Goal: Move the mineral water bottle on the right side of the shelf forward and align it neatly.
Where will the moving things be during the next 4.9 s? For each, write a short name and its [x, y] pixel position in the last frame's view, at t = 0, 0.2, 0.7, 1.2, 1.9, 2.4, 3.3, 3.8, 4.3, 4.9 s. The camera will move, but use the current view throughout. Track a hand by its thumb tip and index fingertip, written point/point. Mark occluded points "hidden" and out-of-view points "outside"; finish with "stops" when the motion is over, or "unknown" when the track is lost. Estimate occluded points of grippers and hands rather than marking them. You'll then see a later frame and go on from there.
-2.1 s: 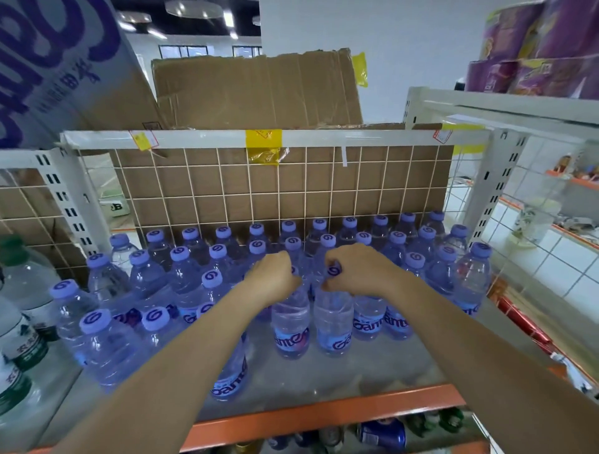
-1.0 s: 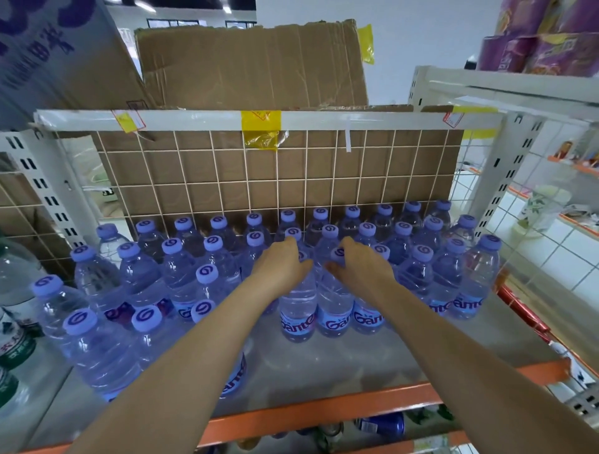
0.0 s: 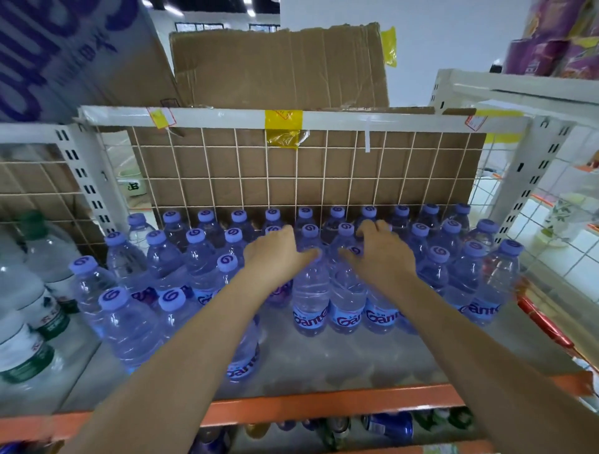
purple-capped water bottle: [241, 346] [241, 346] [233, 337] [261, 297] [268, 295] [225, 303] stops
purple-capped water bottle: [230, 281] [229, 283] [225, 288] [216, 299] [228, 299] [180, 309] stops
purple-capped water bottle: [180, 322] [180, 322] [180, 322] [180, 322] [180, 322] [180, 322] [179, 308] [176, 300] [173, 303] [170, 306]
purple-capped water bottle: [131, 330] [131, 330] [131, 330] [131, 330] [131, 330] [131, 330] [119, 314] [124, 305] [129, 306] [131, 304]
left hand: [318, 247]/[290, 247] [260, 223]/[242, 231] [227, 262]/[227, 259] [223, 264]/[206, 261] [234, 262]/[217, 260] [213, 261]/[202, 256] [147, 283]/[145, 274] [142, 273]/[149, 267] [149, 269]/[139, 264] [114, 256]/[124, 235]
right hand: [343, 247]/[362, 234] [304, 243]/[313, 241] [220, 307]/[227, 288] [259, 267]/[277, 258] [258, 261]/[274, 254] [230, 241]/[247, 235] [168, 272]/[191, 260] [173, 274]/[173, 264] [173, 272]/[179, 260] [142, 266]/[154, 246]

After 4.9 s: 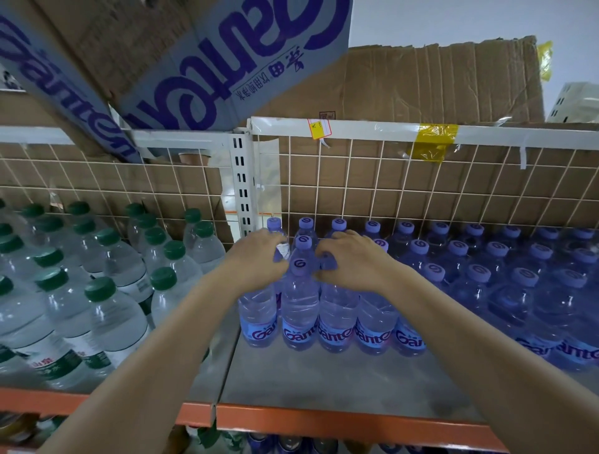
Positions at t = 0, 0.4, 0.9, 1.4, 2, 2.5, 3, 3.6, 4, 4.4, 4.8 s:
purple-capped water bottle: [337, 312] [299, 309] [298, 308] [298, 307] [299, 307] [299, 307] [299, 309] [299, 309] hidden hidden hidden
purple-capped water bottle: [299, 306] [261, 308] stops
green-capped water bottle: hidden hidden hidden hidden hidden [210, 264] [210, 264] [210, 264] [203, 251] [217, 247] [213, 237]
left hand: [283, 258]/[284, 238] [261, 267]/[256, 270] [263, 270]/[267, 255] [269, 267]/[260, 264] [270, 268]/[259, 265] [272, 267]/[260, 264] [249, 239]/[231, 238] [171, 209]/[161, 208] [182, 212]/[191, 202] [194, 222]/[188, 218] [194, 215]/[195, 211]
right hand: [312, 270]/[315, 251] [296, 270]/[287, 256] [296, 270]/[289, 259] [289, 268]/[294, 255] [290, 271]/[296, 255] [291, 270]/[296, 256] [283, 239]/[287, 238] [206, 217]/[217, 214] [186, 232]/[207, 227] [208, 221]/[225, 220] [204, 210]/[218, 206]

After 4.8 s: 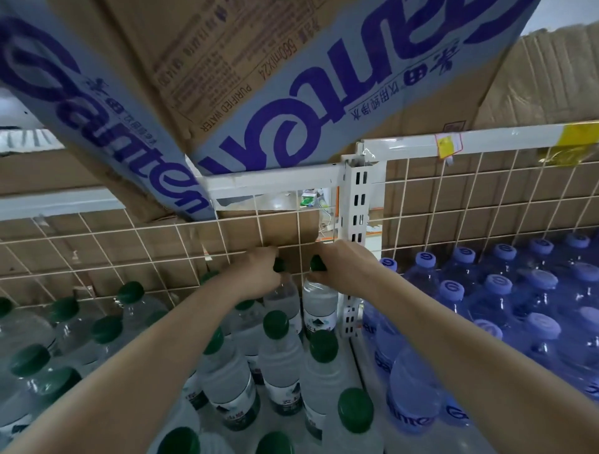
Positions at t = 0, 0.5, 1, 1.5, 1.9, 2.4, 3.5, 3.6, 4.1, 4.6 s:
green-capped water bottle: hidden hidden [218, 308] [214, 308] [205, 311] [208, 312] [210, 328] stops
green-capped water bottle: [247, 330] [247, 330] [247, 330] [260, 318] [250, 306] [244, 308] [148, 322] stops
green-capped water bottle: hidden hidden [176, 356] [176, 356] [176, 356] [176, 356] [170, 356] [170, 347] [169, 323] [169, 322]
green-capped water bottle: hidden hidden hidden [129, 299] [129, 299] [129, 299] [137, 316] [135, 314] [116, 309] [118, 308]
left hand: [284, 274]/[281, 267] [290, 274]/[281, 271] [234, 263]/[227, 263] [223, 280]/[229, 281] [211, 284]/[222, 277] [204, 282]/[220, 281] [139, 305]/[142, 291] [135, 301]/[136, 291] [126, 298]/[130, 290] [121, 298]/[134, 289]
right hand: [306, 267]/[314, 257] [307, 259]/[309, 246] [257, 277]/[261, 274] [237, 306]/[247, 298] [230, 285]/[239, 280] [238, 287]/[236, 279] [149, 337]/[155, 328] [150, 326]/[158, 319] [148, 303]/[159, 282] [154, 297]/[160, 280]

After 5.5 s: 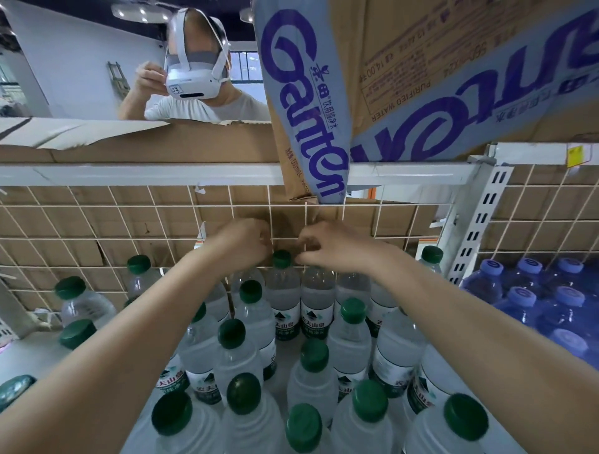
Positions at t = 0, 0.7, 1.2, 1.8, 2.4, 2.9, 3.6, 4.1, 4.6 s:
green-capped water bottle: [397, 354] [397, 354] [396, 339] [395, 325] [396, 330] stops
green-capped water bottle: [431, 384] [431, 384] [444, 347] [448, 323] stops
green-capped water bottle: [349, 344] [349, 344] [349, 344] [349, 344] [349, 344] [349, 344] [362, 324] stops
green-capped water bottle: [313, 382] [313, 382] [313, 382] [313, 382] [313, 382] [313, 382] [325, 329] [330, 327] [329, 327]
left hand: [269, 243]/[272, 244] [380, 331]/[356, 312] [428, 309]/[430, 303] [419, 292]/[421, 283] [398, 285]/[407, 272] [284, 301]/[272, 293] [330, 298]/[329, 285] [340, 299]/[335, 287] [335, 292]/[336, 285]
right hand: [294, 258]/[294, 245] [408, 327]/[422, 313] [442, 315]/[463, 312] [450, 291]/[432, 280] [427, 280]/[421, 267] [345, 314]/[343, 294] [360, 294]/[359, 280] [357, 293]/[357, 280] [353, 291]/[358, 284]

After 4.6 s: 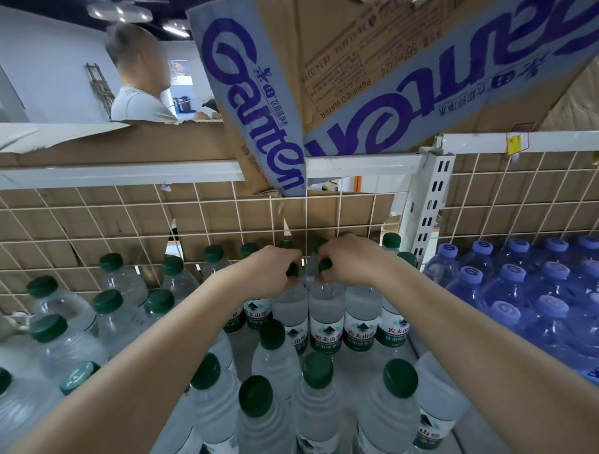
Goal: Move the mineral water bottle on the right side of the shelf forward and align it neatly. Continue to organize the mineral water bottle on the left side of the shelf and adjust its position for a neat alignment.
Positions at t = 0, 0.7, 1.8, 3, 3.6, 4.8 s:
green-capped water bottle: [327, 309] [318, 329] [318, 329] hidden hidden hidden
green-capped water bottle: [291, 311] hidden [274, 311] hidden hidden hidden
green-capped water bottle: hidden [278, 360] [247, 311] [254, 323] stops
green-capped water bottle: hidden [210, 348] [215, 324] stops
green-capped water bottle: hidden hidden [139, 322] [139, 322] [148, 306] [160, 269]
green-capped water bottle: hidden hidden [91, 354] [91, 354] [102, 338] [181, 321]
left hand: [297, 279]/[299, 273] [225, 333]/[200, 325] [215, 291]/[210, 281] [160, 276]/[151, 273] [134, 307]/[140, 295] [125, 284]/[120, 278]
right hand: [314, 277]/[320, 271] [246, 357]/[271, 334] [222, 280]/[238, 271] [191, 273]/[204, 261] [168, 279]/[168, 257] [141, 258]/[143, 246]

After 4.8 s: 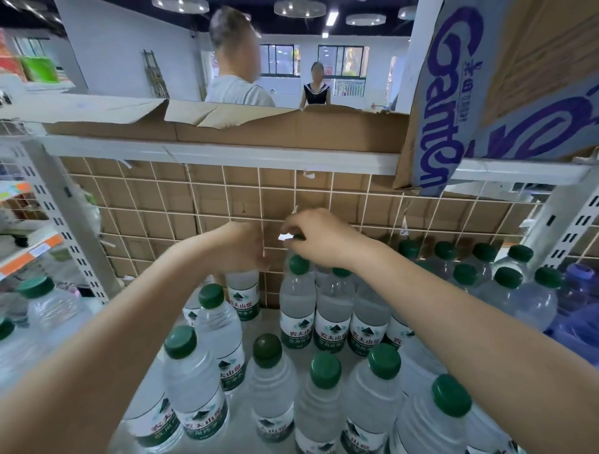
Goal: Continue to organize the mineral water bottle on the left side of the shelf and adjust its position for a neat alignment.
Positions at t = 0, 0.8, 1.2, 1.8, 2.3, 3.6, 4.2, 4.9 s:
green-capped water bottle: [243, 286] [239, 268] [255, 258] [266, 262] [264, 274] hidden [254, 258] hidden
green-capped water bottle: [221, 337] [224, 331] [244, 302] [248, 301] [235, 302] stops
green-capped water bottle: [195, 301] [195, 301] [195, 301] [195, 301] [195, 301] [195, 301] [189, 292] [195, 288]
green-capped water bottle: [194, 384] [194, 384] [194, 384] [194, 384] [194, 384] [194, 384] [194, 385] [209, 311]
left hand: [270, 264]/[261, 257] [234, 295]/[237, 285] [256, 273]/[255, 264] [251, 271]/[258, 265] [235, 276]/[245, 267] [214, 256]/[206, 236] [184, 265]/[187, 263] [218, 253]/[213, 250]
right hand: [285, 240]/[280, 229] [246, 254]/[230, 243] [262, 240]/[247, 241] [273, 239]/[259, 235] [264, 242]/[261, 238] [215, 255]/[217, 256] [169, 367]/[180, 336] [197, 282]/[211, 272]

